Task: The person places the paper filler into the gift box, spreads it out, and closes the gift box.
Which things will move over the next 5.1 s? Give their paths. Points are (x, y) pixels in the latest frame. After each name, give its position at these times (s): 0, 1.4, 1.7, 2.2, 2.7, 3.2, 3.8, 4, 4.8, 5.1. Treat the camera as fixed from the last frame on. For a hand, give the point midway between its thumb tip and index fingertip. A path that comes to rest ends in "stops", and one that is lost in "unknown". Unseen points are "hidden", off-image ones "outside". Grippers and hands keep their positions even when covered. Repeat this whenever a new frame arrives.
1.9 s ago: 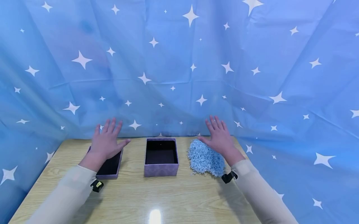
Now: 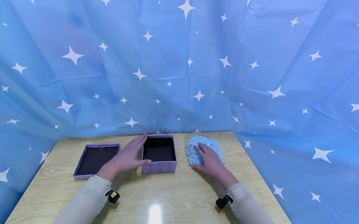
light blue shredded paper filler: (204, 151) (202, 150) (200, 147) (198, 145) (189, 141) (173, 140) (159, 145) (159, 147) (158, 152) (158, 151)
right hand: (197, 156) (204, 147) (204, 145) (202, 142) (193, 138) (178, 138) (163, 139) (161, 142) (153, 146) (161, 144)

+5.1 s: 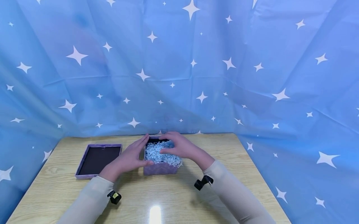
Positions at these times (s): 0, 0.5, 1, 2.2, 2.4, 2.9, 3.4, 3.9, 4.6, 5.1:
light blue shredded paper filler: (161, 153) (163, 151) (163, 151) (156, 152) (156, 152) (156, 153) (153, 154) (158, 153) (152, 154) (155, 154)
right hand: (163, 145) (175, 148) (175, 149) (163, 152) (162, 151) (160, 150) (158, 152) (158, 148) (154, 156) (162, 154)

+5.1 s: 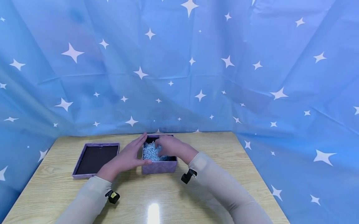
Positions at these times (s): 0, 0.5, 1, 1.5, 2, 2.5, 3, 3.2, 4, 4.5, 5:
right hand: (160, 153) (160, 153) (164, 152) (162, 151) (157, 154) (155, 151) (152, 156) (152, 155) (160, 150) (159, 153) (157, 152)

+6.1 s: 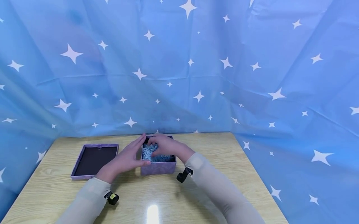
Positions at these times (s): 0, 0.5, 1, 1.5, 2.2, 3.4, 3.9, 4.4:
right hand: (152, 153) (150, 156) (160, 156) (159, 153) (161, 150) (151, 155) (153, 154) (162, 144)

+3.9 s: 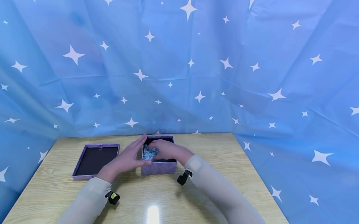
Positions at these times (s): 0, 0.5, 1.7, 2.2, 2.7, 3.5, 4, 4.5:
light blue shredded paper filler: (151, 154) (166, 151) stops
purple gift box lid with ribbon bow: (96, 161) (96, 161) (98, 161) (97, 161) (98, 161) (101, 149) (114, 147) (134, 144)
right hand: (153, 154) (162, 144) (115, 160) (114, 164) (111, 165) (114, 151) (128, 150) (151, 146)

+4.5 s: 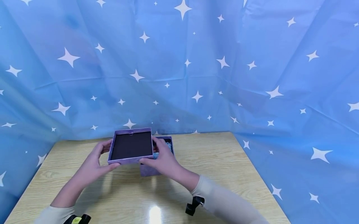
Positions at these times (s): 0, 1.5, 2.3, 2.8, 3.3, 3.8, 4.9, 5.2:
purple gift box lid with ribbon bow: (131, 146) (159, 148) stops
left hand: (121, 152) (148, 155) (144, 149) (144, 149) (144, 144) (143, 146) (147, 150) (147, 149)
right hand: (149, 147) (177, 151) (181, 147) (180, 150) (180, 143) (179, 145) (175, 150) (174, 149)

